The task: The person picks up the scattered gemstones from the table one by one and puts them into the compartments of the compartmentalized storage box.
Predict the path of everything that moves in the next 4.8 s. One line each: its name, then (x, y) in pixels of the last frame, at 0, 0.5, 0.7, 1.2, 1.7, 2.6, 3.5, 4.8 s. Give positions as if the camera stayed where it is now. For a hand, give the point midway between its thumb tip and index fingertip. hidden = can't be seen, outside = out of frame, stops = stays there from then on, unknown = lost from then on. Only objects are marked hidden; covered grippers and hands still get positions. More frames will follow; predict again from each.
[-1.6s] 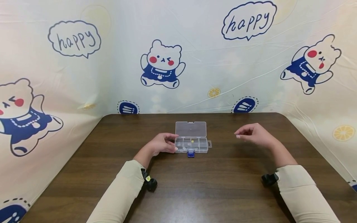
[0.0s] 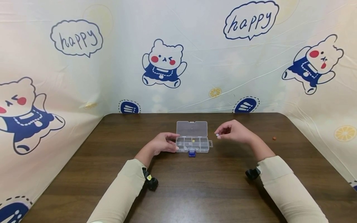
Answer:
small white gemstone: (218, 135) (212, 134) (210, 135) (206, 137) (205, 138) (201, 141) stops
right hand: (212, 137) (207, 136) (204, 137) (201, 138) (201, 139) (209, 136) (226, 134) (252, 130)

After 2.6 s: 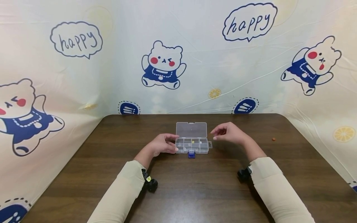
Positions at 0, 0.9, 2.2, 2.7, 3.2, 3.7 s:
right hand: (208, 137) (225, 135) (252, 131) (262, 133) (270, 136) (271, 140)

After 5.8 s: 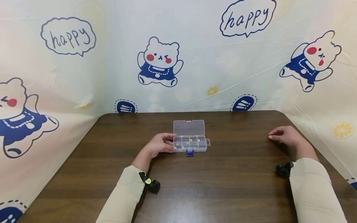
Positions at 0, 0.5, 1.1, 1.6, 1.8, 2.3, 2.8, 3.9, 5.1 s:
small red-orange gemstone: (269, 136) (261, 133) (251, 132) (245, 133) (243, 133) (232, 136) (219, 137) (204, 142) hidden
right hand: (264, 137) (256, 134) (247, 133) (241, 134) (238, 135) (228, 137) (214, 138) (199, 144) (214, 140)

